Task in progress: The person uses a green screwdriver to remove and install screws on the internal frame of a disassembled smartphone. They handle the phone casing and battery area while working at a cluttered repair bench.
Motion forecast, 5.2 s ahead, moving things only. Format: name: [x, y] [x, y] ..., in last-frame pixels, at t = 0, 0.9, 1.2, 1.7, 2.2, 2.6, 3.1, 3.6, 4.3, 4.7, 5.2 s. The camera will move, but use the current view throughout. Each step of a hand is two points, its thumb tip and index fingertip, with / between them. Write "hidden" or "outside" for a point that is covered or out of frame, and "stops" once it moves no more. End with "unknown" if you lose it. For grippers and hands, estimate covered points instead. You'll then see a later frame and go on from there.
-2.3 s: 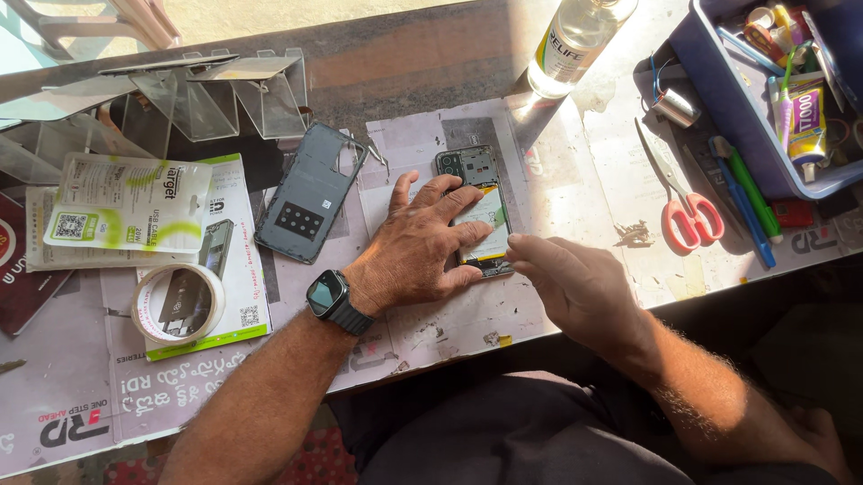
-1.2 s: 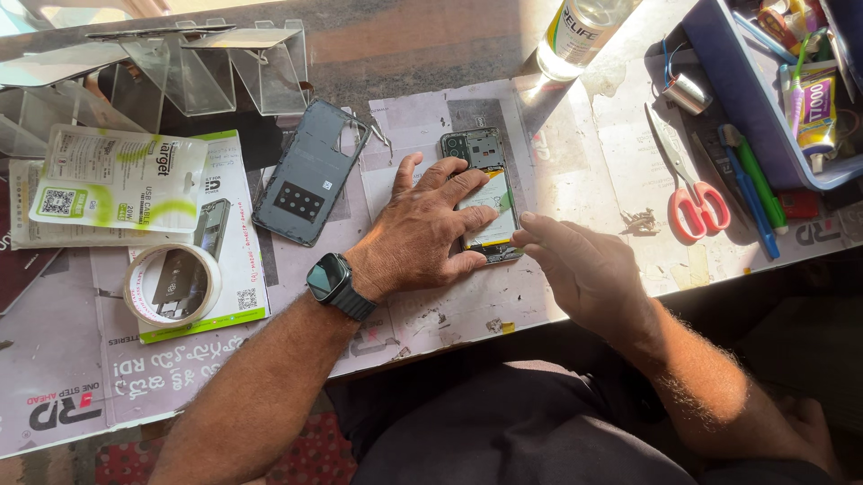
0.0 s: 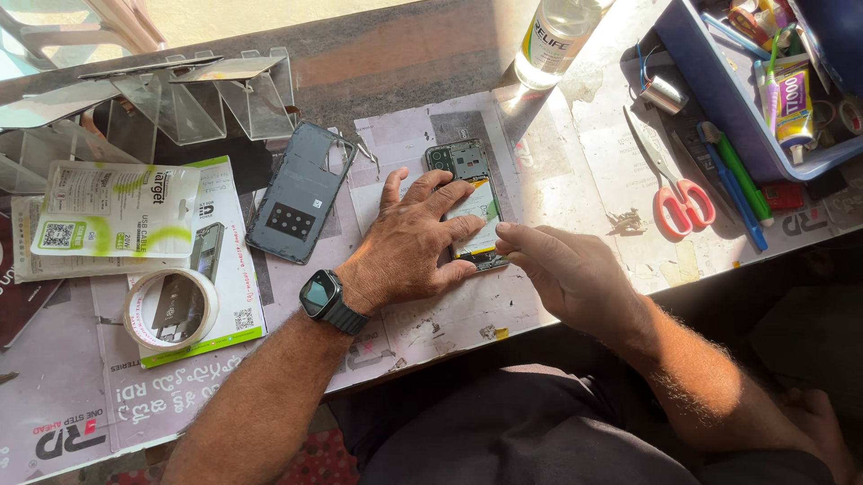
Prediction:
green screwdriver: hidden [529, 241] [442, 237] [356, 225] [376, 216] [445, 177] [457, 171] [464, 173] stops
right hand: [509, 263]/[502, 224] [505, 249]/[509, 210] [435, 240]/[439, 202] [344, 231]/[338, 196] [365, 219]/[363, 181] [435, 184]/[452, 135] [444, 178]/[458, 122] [448, 179]/[462, 124] [455, 176]/[472, 121] [462, 172]/[479, 115] [459, 173]/[484, 126]

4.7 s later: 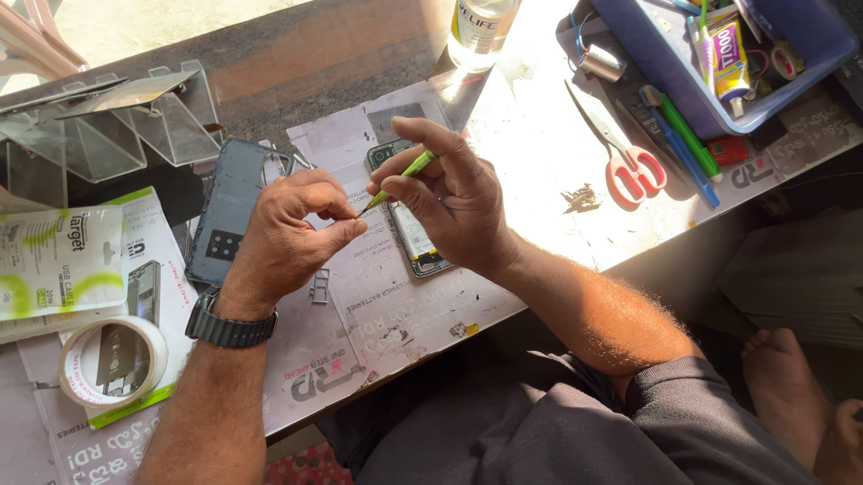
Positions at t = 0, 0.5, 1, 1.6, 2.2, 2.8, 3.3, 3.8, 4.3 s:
green screwdriver: [401, 179] [403, 176] [441, 215] [388, 219] [391, 213] [406, 214] [409, 213] [411, 213] [424, 218]
left hand: [368, 228]/[354, 228] [366, 234]/[344, 241] [366, 242]/[359, 228] [310, 207]/[310, 204] [329, 220]/[332, 212] [378, 255]/[374, 245] [378, 251]/[371, 249] [381, 252]/[369, 251] [385, 264]/[376, 245]
right hand: [394, 181]/[401, 121] [394, 181]/[410, 129] [434, 225]/[446, 169] [376, 223]/[376, 185] [379, 218]/[383, 178] [395, 222]/[404, 173] [407, 218]/[414, 165] [407, 220]/[414, 166] [421, 224]/[430, 171]

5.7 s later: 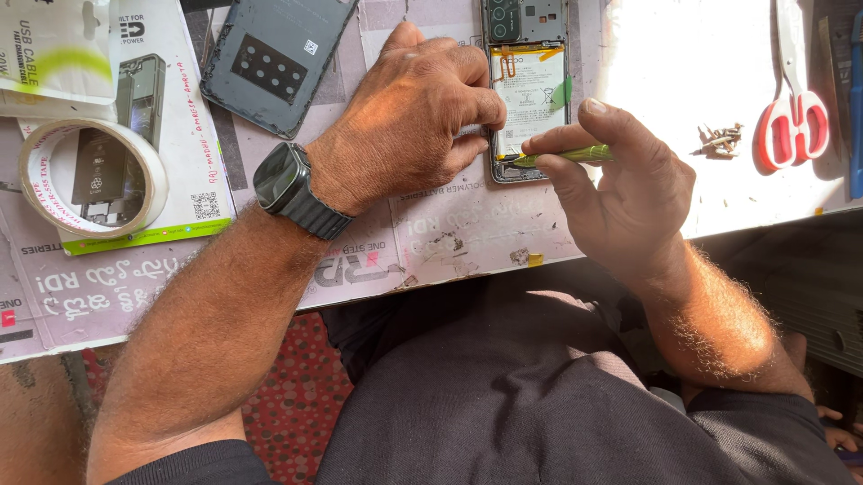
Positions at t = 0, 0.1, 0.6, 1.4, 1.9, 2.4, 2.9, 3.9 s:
green screwdriver: [566, 156] [565, 156] [532, 150] hidden hidden hidden hidden hidden
left hand: [492, 143]/[498, 129] [491, 140]/[498, 129] [487, 142]/[491, 127] [502, 144]/[512, 117] [499, 146]/[507, 118] [495, 150]/[500, 129] [498, 149]/[500, 126] [497, 147]/[506, 122]
right hand: [542, 162]/[586, 102] [539, 159]/[580, 99] [525, 157]/[538, 102] [521, 185]/[525, 128] [511, 177]/[522, 129] [512, 187]/[516, 137] [510, 182]/[525, 119] [515, 163]/[532, 120]

